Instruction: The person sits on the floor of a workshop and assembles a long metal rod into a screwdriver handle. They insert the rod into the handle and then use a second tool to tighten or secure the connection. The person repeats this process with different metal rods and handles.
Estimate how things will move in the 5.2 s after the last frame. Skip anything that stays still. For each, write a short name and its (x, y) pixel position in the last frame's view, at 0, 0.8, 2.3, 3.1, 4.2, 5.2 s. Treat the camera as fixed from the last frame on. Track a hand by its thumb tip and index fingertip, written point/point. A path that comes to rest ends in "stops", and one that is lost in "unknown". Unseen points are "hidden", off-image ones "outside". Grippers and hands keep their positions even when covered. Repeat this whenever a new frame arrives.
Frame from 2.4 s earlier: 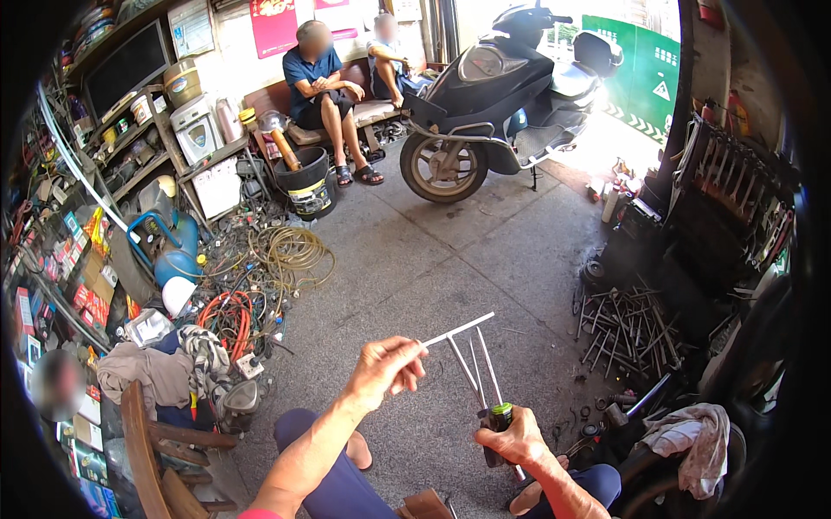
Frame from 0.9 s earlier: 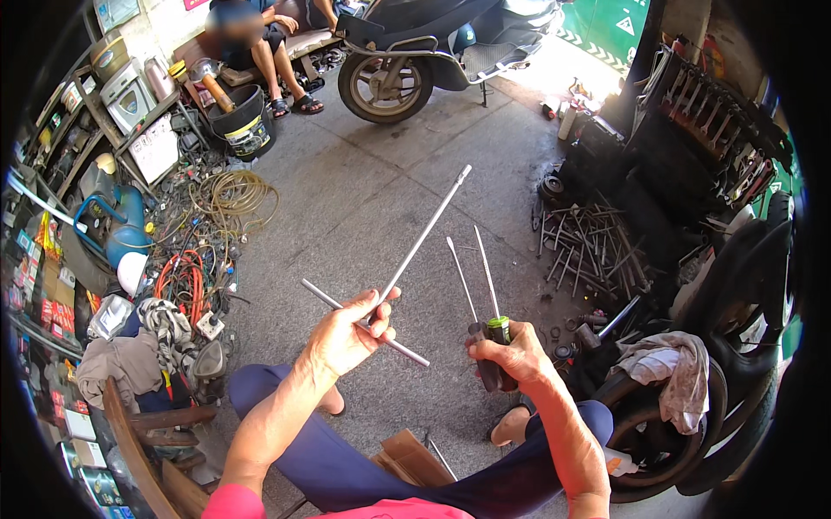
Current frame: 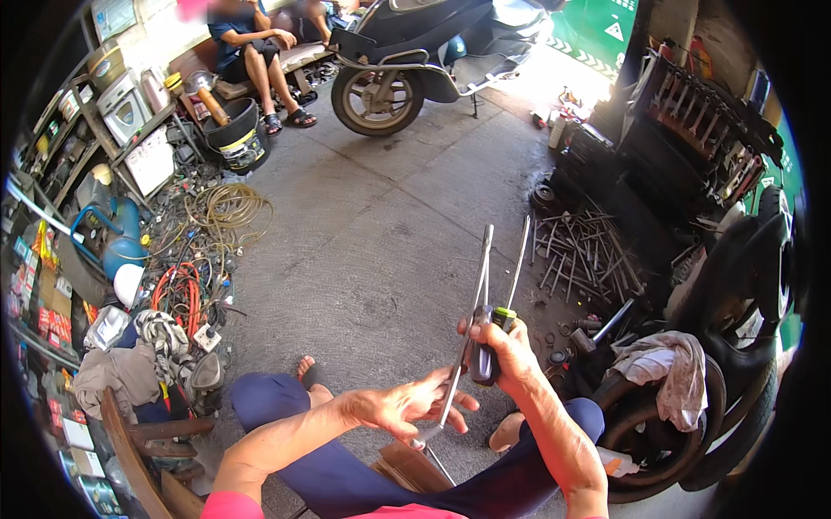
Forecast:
metal T-handle socket wrench: (465, 344) (398, 319) (372, 311) (392, 330) (414, 359) (409, 359)
green and black screwdriver: (506, 311) (443, 351) (654, 225) (595, 327) (546, 295) (554, 295)
dark-handled screwdriver: (484, 309) (423, 349) hidden hidden hidden hidden
left hand: (425, 445)/(471, 368) (390, 294)/(421, 304) (398, 298)/(388, 317) (420, 323)/(408, 328) (440, 361)/(436, 370) (430, 360)/(422, 371)
right hand: (473, 331)/(467, 328) (422, 371)/(430, 368) (722, 258)/(677, 199) (677, 340)/(630, 303) (565, 261)/(571, 262) (567, 262)/(560, 269)

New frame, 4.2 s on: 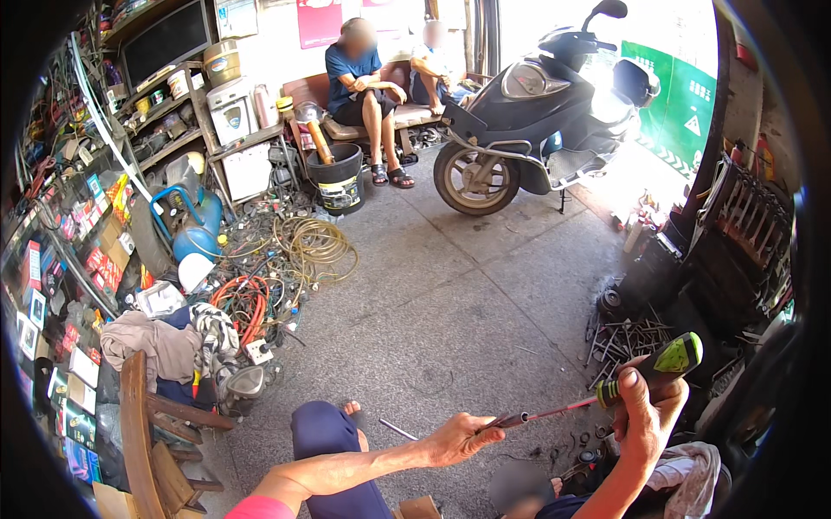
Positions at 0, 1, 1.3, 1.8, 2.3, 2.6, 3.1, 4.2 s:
green and black screwdriver: (606, 394) (613, 395) (623, 397) (619, 406) (616, 404) (614, 400) (620, 401) (601, 410)
left hand: (498, 436)/(487, 443) (489, 433)/(475, 441) (491, 433)/(467, 442) (508, 435)/(495, 443) (503, 439)/(489, 446) stops
right hand: (627, 371)/(629, 371) (629, 371)/(622, 375) (636, 375)/(628, 376) (644, 398)/(642, 388) (635, 392)/(639, 382) (639, 383)/(639, 380) (644, 386)/(644, 381) (631, 391)/(638, 381)

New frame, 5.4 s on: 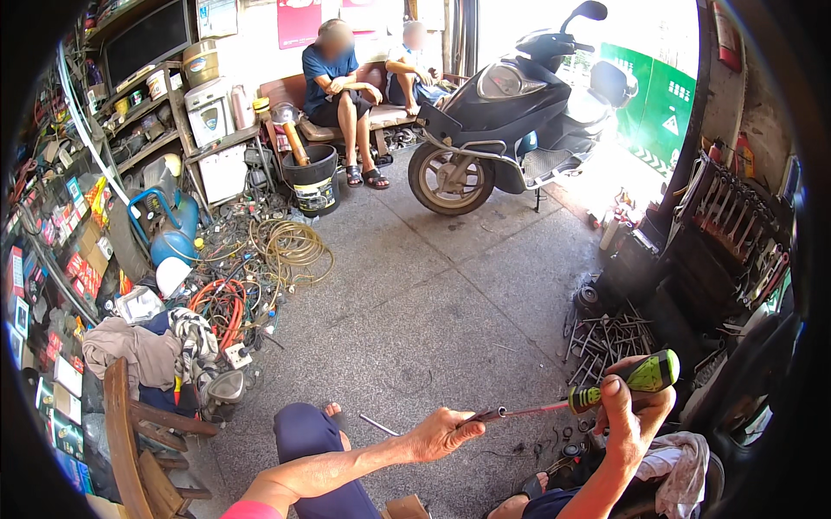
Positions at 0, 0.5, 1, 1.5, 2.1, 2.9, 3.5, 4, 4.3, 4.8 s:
metal T-handle socket wrench: (458, 426) (457, 427) (458, 428) (459, 424) (459, 426) (449, 405) (432, 409) (419, 404) (420, 396) (425, 403)
green and black screwdriver: (576, 400) (575, 400) (574, 401) (584, 396) (579, 400) (636, 365) (467, 367) (438, 399) (450, 418) (446, 436)
dark-handled screwdriver: hidden hidden hidden hidden hidden (427, 441) (439, 426) (426, 419) (431, 420) (429, 433)
left hand: (478, 432)/(469, 439) (479, 434)/(470, 439) (479, 432)/(464, 443) (481, 428)/(468, 439) (480, 431)/(467, 440) (444, 394)/(457, 383) (417, 357)/(441, 381) (411, 357)/(430, 368) (401, 345)/(422, 371) (414, 349)/(436, 377)
right hand: (607, 380)/(616, 373) (600, 380)/(612, 375) (595, 381)/(608, 376) (619, 370)/(622, 369) (614, 377)/(618, 371) (695, 361)/(671, 353) (488, 387)/(492, 365) (423, 438)/(447, 424) (435, 455)/(448, 439) (433, 461)/(430, 455)

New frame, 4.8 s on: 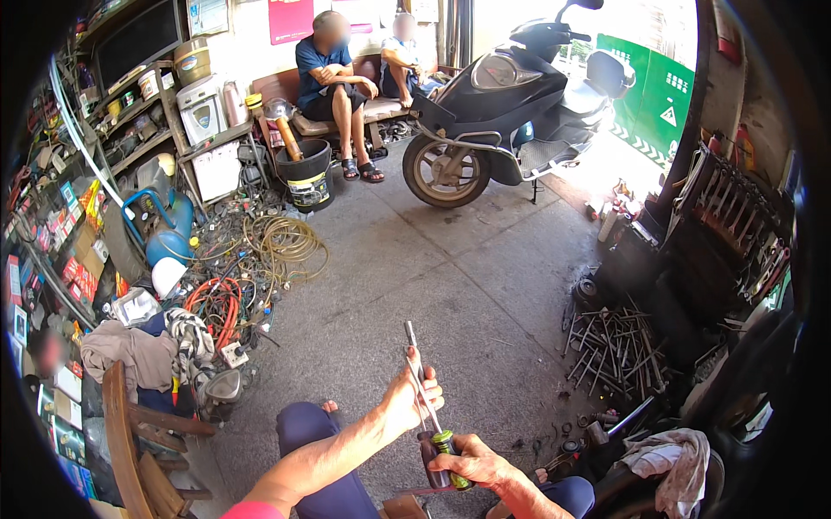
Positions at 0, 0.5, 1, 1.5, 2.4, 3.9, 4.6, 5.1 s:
metal T-handle socket wrench: (421, 402) (464, 382) (443, 384) (447, 391) (450, 392) (439, 390) stops
green and black screwdriver: (441, 436) (474, 413) (485, 414) (484, 421) (467, 426) (498, 410) stops
dark-handled screwdriver: (425, 433) (458, 406) (472, 402) (479, 415) (454, 422) (477, 392) (482, 392) (485, 393)
left hand: (408, 347)/(431, 376) (455, 390)/(472, 413) (440, 384)/(447, 403) (445, 392)/(453, 407) (444, 390)/(457, 403) (455, 406)/(448, 411) (454, 414)/(457, 411) (462, 409)/(454, 411)
right hand: (428, 462)/(426, 456) (455, 437)/(450, 432) (468, 432)/(467, 419) (484, 436)/(492, 425) (455, 441)/(451, 442) (478, 422)/(475, 417) stops

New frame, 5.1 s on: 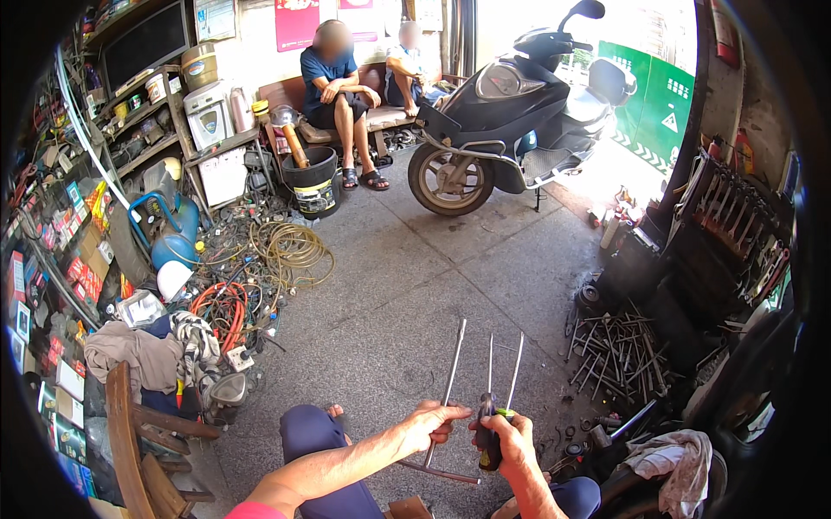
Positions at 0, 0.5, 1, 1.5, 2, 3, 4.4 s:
metal T-handle socket wrench: (447, 396) (446, 403) (442, 401) (310, 312) (288, 306) (390, 370) (437, 426)
green and black screwdriver: (506, 411) (510, 409) (508, 410) (513, 374) (608, 274) (542, 393) (514, 411)
dark-handled screwdriver: (490, 394) (493, 394) (490, 395) (489, 359) (592, 277) (521, 382) (494, 401)
left hand: (467, 411)/(459, 413) (462, 409)/(453, 414) (459, 409)/(453, 416) (310, 296)/(318, 299) (288, 289)/(296, 293) (397, 365)/(401, 374) (446, 434)/(443, 442)
right hand: (487, 420)/(481, 420) (492, 419)/(485, 418) (489, 418)/(485, 420) (494, 392)/(489, 385) (593, 279)/(590, 287) (527, 402)/(521, 406) (494, 422)/(492, 427)

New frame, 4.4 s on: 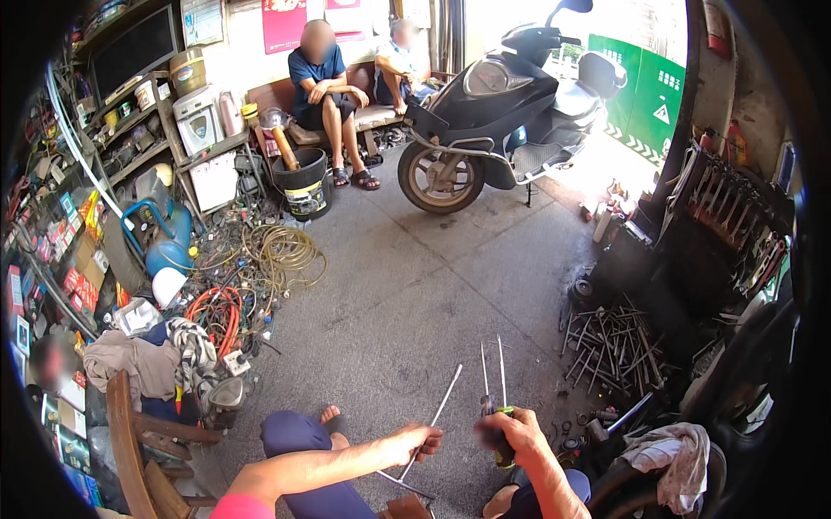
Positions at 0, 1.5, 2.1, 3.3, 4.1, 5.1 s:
metal T-handle socket wrench: (432, 423) (444, 410) (440, 418) (440, 425) stops
green and black screwdriver: (506, 407) (515, 385) (511, 399) (496, 413) (524, 402) (489, 419)
dark-handled screwdriver: (487, 397) (499, 378) (492, 384) (478, 401) (506, 388) (468, 413)
left hand: (442, 430)/(439, 438) (441, 413)/(447, 427) (443, 424)/(445, 432) (448, 433)/(445, 442) stops
right hand: (487, 418)/(485, 423) (498, 391)/(495, 397) (494, 406)/(489, 408) (477, 422)/(476, 425) (504, 407)/(500, 408) (473, 426)/(468, 434)

